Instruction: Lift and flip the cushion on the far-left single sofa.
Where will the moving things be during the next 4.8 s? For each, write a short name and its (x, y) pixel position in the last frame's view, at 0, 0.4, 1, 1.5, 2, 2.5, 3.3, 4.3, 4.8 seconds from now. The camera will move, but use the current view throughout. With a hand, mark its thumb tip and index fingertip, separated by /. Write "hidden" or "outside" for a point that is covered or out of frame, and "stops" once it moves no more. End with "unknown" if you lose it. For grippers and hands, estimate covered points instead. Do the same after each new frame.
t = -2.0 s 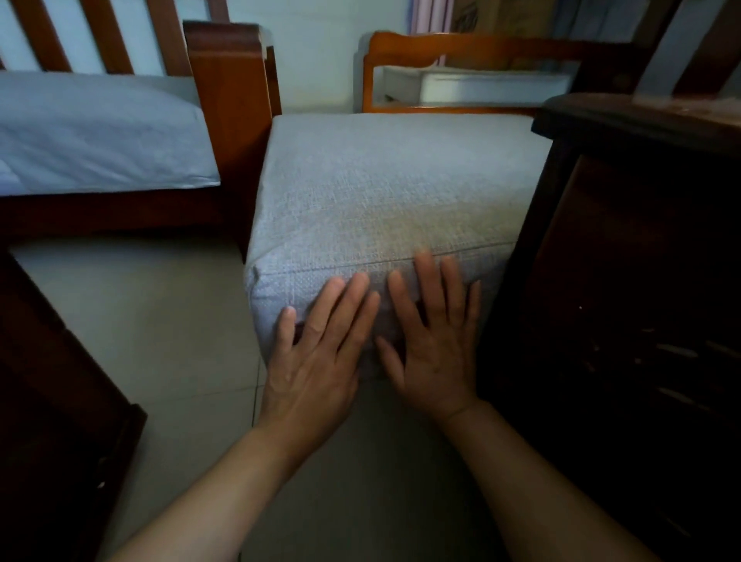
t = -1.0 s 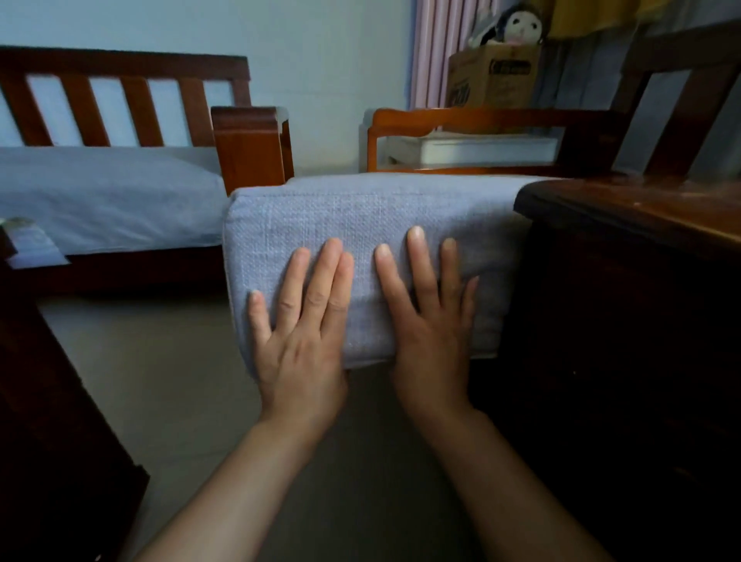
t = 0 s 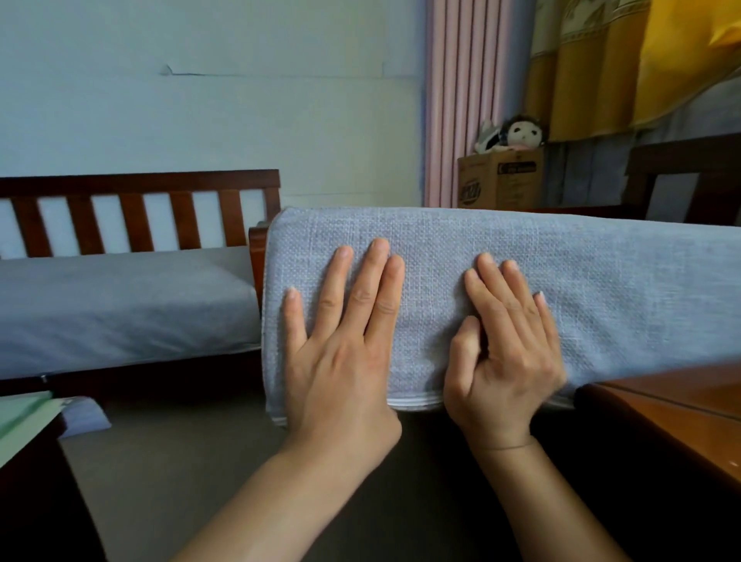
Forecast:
grey fabric seat cushion: (486, 301) (449, 149) (457, 11) (442, 44) (425, 70) (424, 56) (401, 61) (365, 62) (370, 50)
left hand: (368, 404)/(389, 258) (368, 247)/(348, 100) (401, 52)/(361, 9) (356, 46)/(350, 42) (352, 73)/(349, 75) (354, 74)/(360, 74) (365, 78)/(373, 84) (335, 82)/(339, 100) (346, 76)/(348, 101)
right hand: (474, 314)/(467, 267) (413, 132)/(411, 118) (398, 21)/(393, 27) (378, 50)/(375, 58) (370, 79)/(369, 81) (375, 71)/(371, 82) (372, 71)/(378, 82) (338, 74)/(364, 71) (332, 64)/(362, 49)

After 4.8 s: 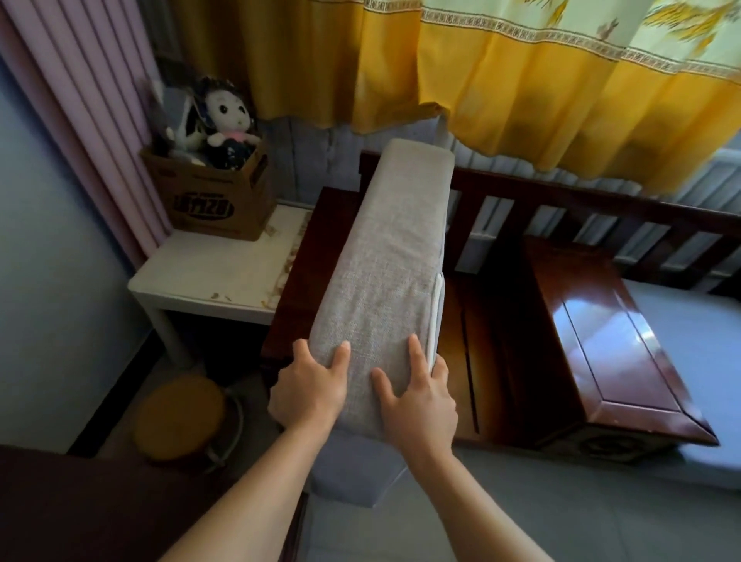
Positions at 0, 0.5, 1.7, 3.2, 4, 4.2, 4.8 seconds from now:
grey fabric seat cushion: (384, 301) (404, 271) (351, 262) (376, 281) (387, 291) (386, 291) (382, 300)
left hand: (341, 340)/(303, 343) (394, 272)/(359, 283) (312, 238)/(272, 255) (299, 271)/(280, 300) (301, 284)/(286, 306) (303, 285)/(286, 300) (340, 285)/(320, 265)
right hand: (374, 366)/(418, 329) (422, 285)/(451, 261) (320, 266)/(367, 227) (302, 300)/(334, 257) (321, 343)/(321, 284) (319, 345)/(324, 277) (362, 352)/(362, 290)

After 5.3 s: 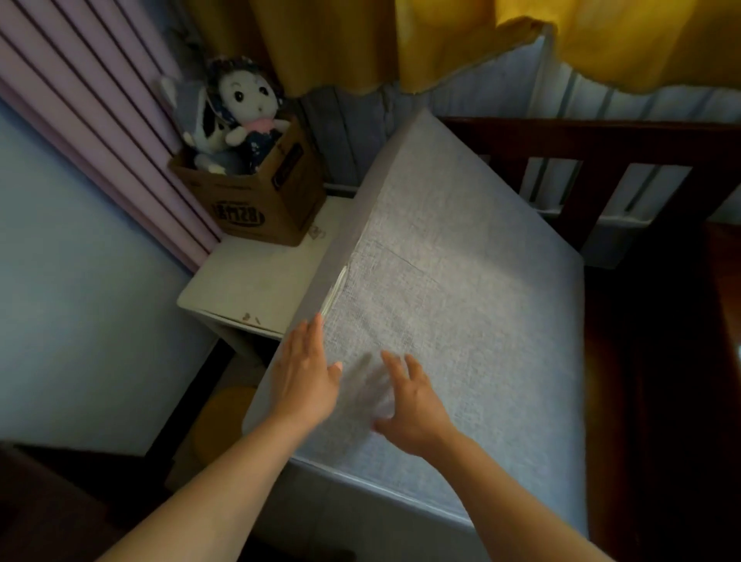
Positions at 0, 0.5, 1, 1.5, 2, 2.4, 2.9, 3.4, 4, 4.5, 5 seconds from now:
grey fabric seat cushion: (438, 324) (406, 311) stops
left hand: (337, 353)/(312, 307) (429, 238)/(420, 197) (468, 124)/(483, 82) (490, 208)/(492, 184) (571, 251)/(578, 225) (552, 289)/(559, 263) (451, 261)/(436, 242) (404, 280)/(400, 246) (427, 375)/(430, 330) (559, 419)/(568, 374) (524, 454)/(523, 411)
right hand: (367, 417)/(383, 342) (432, 274)/(462, 233) (501, 130)/(523, 113) (494, 225)/(501, 211) (588, 251)/(608, 243) (586, 294)/(600, 285) (466, 259)/(473, 243) (412, 272)/(426, 248) (426, 367)/(452, 343) (606, 413)/(628, 397) (549, 479)/(578, 458)

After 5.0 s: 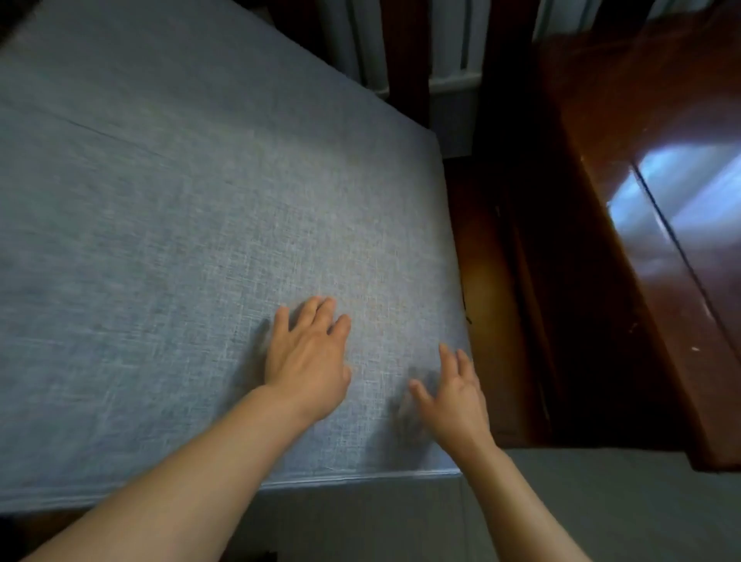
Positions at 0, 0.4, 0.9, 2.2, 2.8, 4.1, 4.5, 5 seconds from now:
grey fabric seat cushion: (226, 255) (226, 255) (226, 255) (214, 210) (357, 153) (398, 148) (383, 150) (369, 193)
left hand: (354, 354)/(348, 301) (147, 356)/(110, 261) outside outside outside outside outside unknown
right hand: (409, 378)/(443, 340) (252, 376)/(299, 289) outside outside unknown

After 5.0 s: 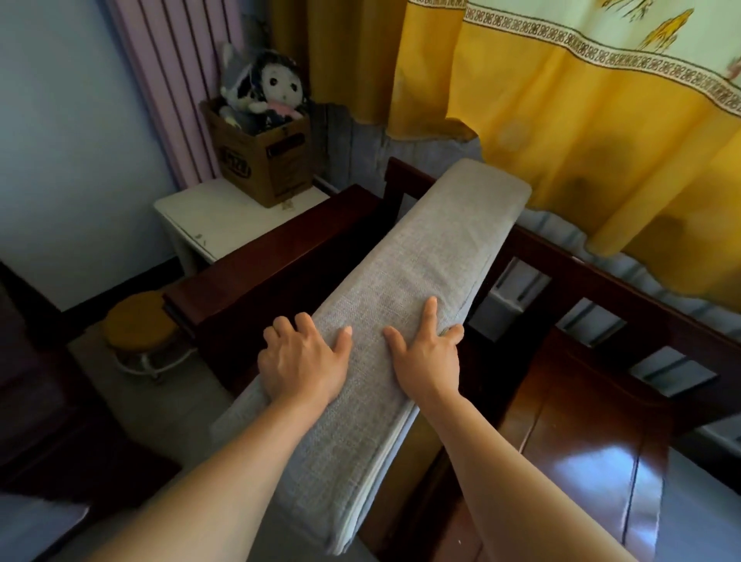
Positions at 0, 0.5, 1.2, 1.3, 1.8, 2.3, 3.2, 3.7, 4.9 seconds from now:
grey fabric seat cushion: (382, 342) (345, 331) (354, 331) (357, 331) (381, 319) (403, 317) (438, 331) (442, 330) (442, 374)
left hand: (345, 323)/(299, 324) (335, 349)/(282, 360) (338, 463)/(255, 452) (350, 463)/(271, 464) (428, 454)/(355, 458) (452, 446)/(383, 441) (495, 464)/(420, 437) (484, 462)/(408, 425) (532, 558)/(463, 509)
right hand: (385, 324)/(433, 294) (371, 330)/(400, 286) outside/(399, 432) outside/(408, 433) (461, 546)/(478, 421) (471, 544)/(499, 424) outside/(541, 455) outside/(522, 447) (535, 529)/(561, 488)

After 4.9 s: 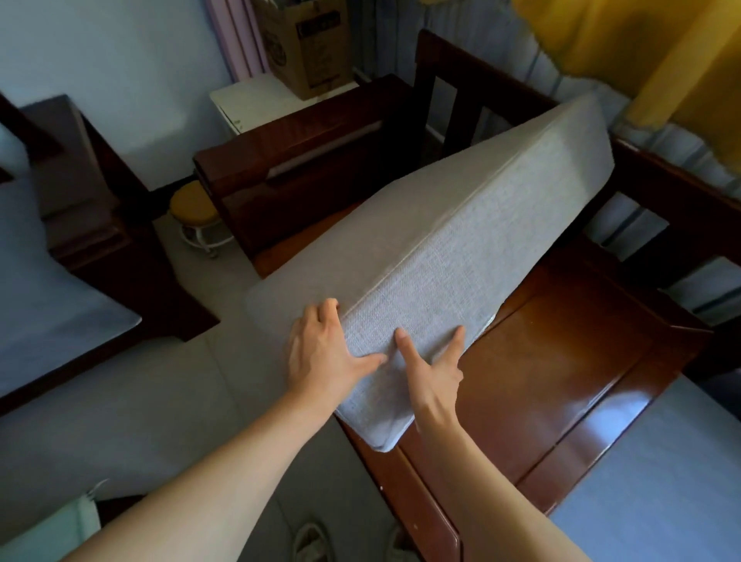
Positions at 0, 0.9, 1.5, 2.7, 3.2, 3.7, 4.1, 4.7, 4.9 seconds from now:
grey fabric seat cushion: (428, 261) (412, 272) (408, 260) (381, 267) stops
left hand: (387, 350)/(332, 298) (370, 397)/(346, 333) (345, 383)/(319, 341) (333, 350)/(325, 314) (254, 294)/(260, 262) (264, 256)/(274, 229) (260, 245)/(274, 226) (259, 294)/(273, 280) (277, 296)/(293, 285)
right hand: (397, 328)/(460, 323) (402, 396)/(384, 324) (373, 374)/(365, 313) (388, 356)/(381, 318) (299, 306)/(317, 270) (294, 272)/(320, 246) (284, 261)/(312, 242) (267, 300)/(290, 298) (285, 301)/(305, 301)

